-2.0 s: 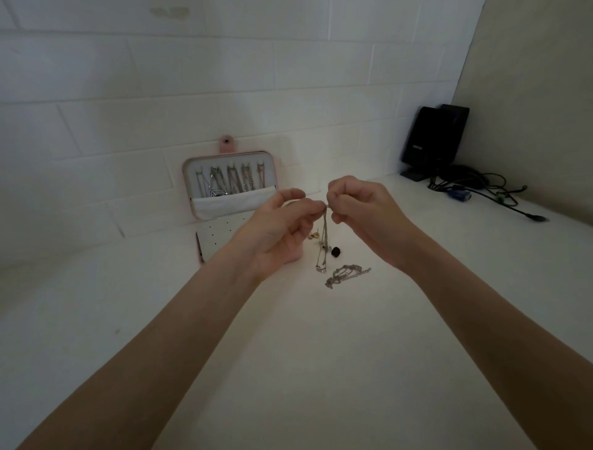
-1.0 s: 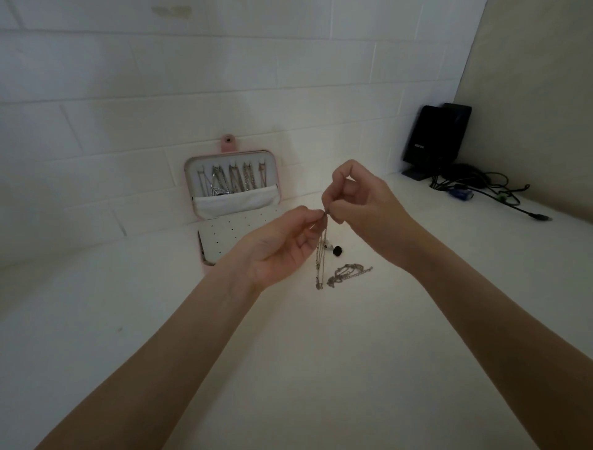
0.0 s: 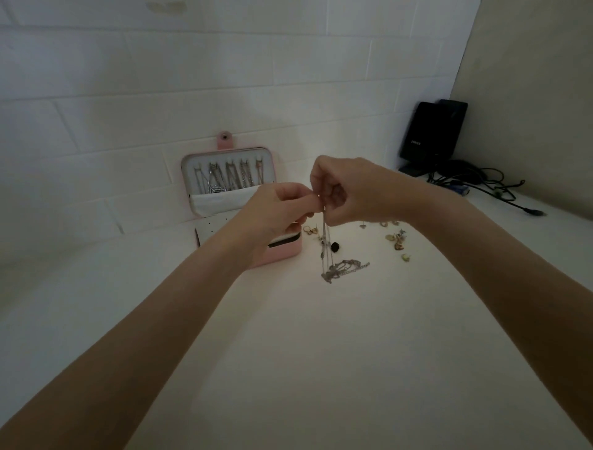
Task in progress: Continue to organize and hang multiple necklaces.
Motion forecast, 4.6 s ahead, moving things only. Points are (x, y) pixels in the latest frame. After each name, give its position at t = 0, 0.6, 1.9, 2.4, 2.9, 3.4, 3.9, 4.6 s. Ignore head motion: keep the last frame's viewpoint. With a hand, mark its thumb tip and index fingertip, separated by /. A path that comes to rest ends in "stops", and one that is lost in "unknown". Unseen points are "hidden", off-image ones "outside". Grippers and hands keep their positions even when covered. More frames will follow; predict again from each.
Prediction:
thin silver necklace with pendant: (326, 243) (323, 252) (330, 194) (319, 223) (317, 243) (317, 235) (312, 230) (307, 269)
left hand: (321, 206)/(323, 210) (318, 216)/(317, 205) (302, 214)/(306, 223) (283, 203)/(303, 212) (297, 238)/(316, 235) (261, 192)/(280, 197) (256, 175)/(257, 171) (288, 191)/(292, 187)
right hand: (327, 214)/(318, 197) (322, 217)/(342, 218) (338, 181)/(354, 191) (318, 225)/(325, 233) (316, 241)/(311, 243) (342, 257)/(334, 258) (361, 278)/(353, 279) (296, 224)/(291, 225)

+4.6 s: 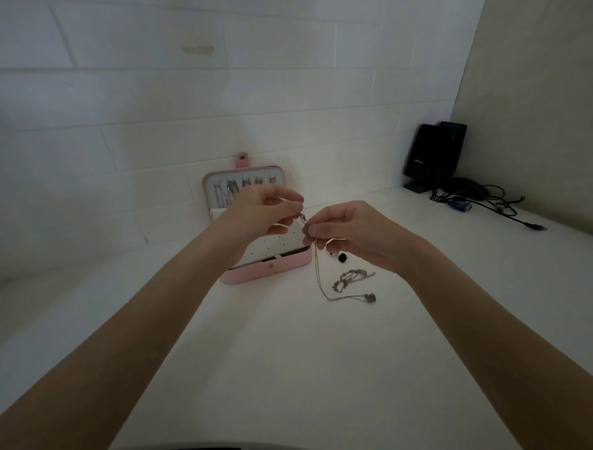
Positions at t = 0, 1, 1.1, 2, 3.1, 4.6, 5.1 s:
left hand: (300, 204)/(305, 201) (313, 227)/(305, 230) (312, 226)/(304, 232) (309, 223)/(313, 236) (312, 238)/(310, 242) (318, 241)/(317, 233) (318, 240)/(319, 232)
right hand: (308, 234)/(304, 234) (311, 225)/(308, 232) (312, 225)/(307, 232) (315, 224)/(314, 209) (320, 234)/(311, 222) (315, 234)/(317, 213) (314, 236)/(321, 214)

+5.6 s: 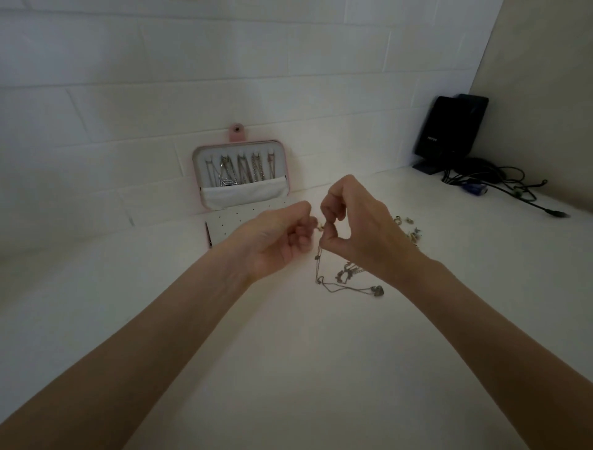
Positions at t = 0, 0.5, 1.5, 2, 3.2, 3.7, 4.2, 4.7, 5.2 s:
thin silver necklace with pendant: (319, 276) (329, 262) (326, 267) (327, 271) (326, 266) (332, 267) (330, 268) (325, 267) (323, 268)
left hand: (315, 223)/(312, 216) (326, 207)/(321, 198) (322, 206)/(318, 200) (323, 218)/(318, 210) (321, 200)/(311, 188) (335, 194)/(329, 192) (332, 200)/(320, 204) (323, 209)/(322, 209) (324, 207)/(322, 192)
right hand: (329, 225)/(330, 211) (326, 201)/(347, 184) (320, 204)/(338, 182) (321, 211)/(339, 188) (322, 201)/(338, 184) (326, 191)/(354, 187) (323, 202)/(335, 183) (316, 212)/(331, 210) (324, 211)/(323, 206)

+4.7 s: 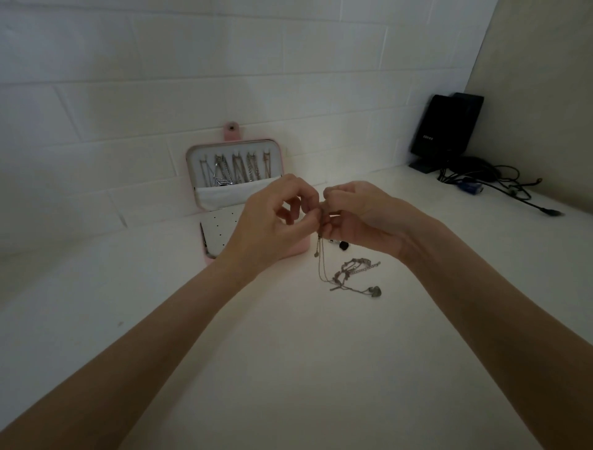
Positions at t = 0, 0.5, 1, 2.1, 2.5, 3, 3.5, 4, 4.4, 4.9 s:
thin silver necklace with pendant: (322, 269) (320, 270) (320, 271) (323, 273) (323, 274) (323, 271) (330, 265) (325, 252) (319, 262) (319, 256)
left hand: (320, 210)/(319, 210) (321, 208)/(319, 192) (327, 215)/(318, 178) (333, 215)/(331, 177) (328, 214)/(326, 179) (322, 214)/(315, 180) (321, 193)/(305, 168) (309, 182)/(302, 171) (325, 200)/(313, 166) (309, 182)/(298, 163)
right hand: (313, 212)/(328, 211) (321, 212)/(320, 207) (322, 215)/(325, 210) (326, 214)/(324, 211) (322, 216)/(321, 210) (318, 213)/(328, 211) (316, 201)/(326, 181) (316, 184)/(313, 186) (317, 200)/(313, 208) (320, 194)/(320, 193)

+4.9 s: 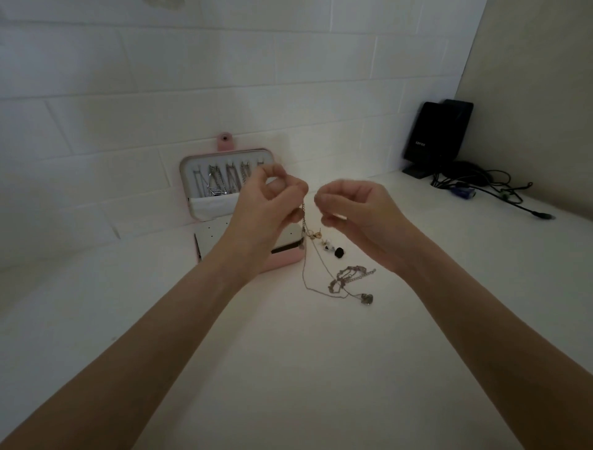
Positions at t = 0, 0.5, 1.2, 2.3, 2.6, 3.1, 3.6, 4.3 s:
left hand: (302, 192)/(290, 174) (299, 198)/(296, 195) (317, 210)/(310, 203) (304, 204)/(298, 189) (312, 223)/(314, 209) (301, 203)/(297, 196) (304, 189)/(297, 171) (328, 219)/(328, 214)
right hand: (313, 204)/(313, 203) (301, 192)/(296, 169) (311, 214)/(284, 193) (302, 211)/(303, 206) (300, 218)/(308, 214) (304, 209)/(311, 196) (307, 211)/(309, 210) (325, 214)/(323, 221)

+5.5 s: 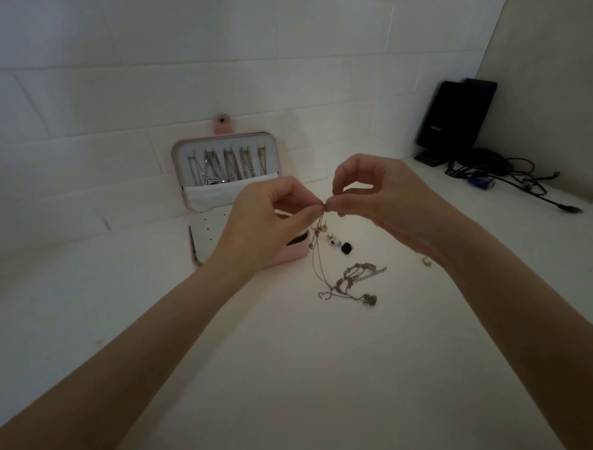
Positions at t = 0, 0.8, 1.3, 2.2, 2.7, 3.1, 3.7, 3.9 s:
left hand: (320, 207)/(321, 208) (324, 214)/(327, 212) (323, 207)/(320, 208) (324, 220)/(322, 220) (323, 220)/(322, 216) (317, 210)/(316, 211) (324, 227)/(322, 225) (325, 229)/(322, 227)
right hand: (325, 208)/(332, 189) (322, 215)/(323, 188) (323, 204)/(329, 176) (323, 223)/(319, 196) (314, 218)/(317, 194) (325, 204)/(327, 176) (321, 231)/(313, 197) (320, 230)/(314, 202)

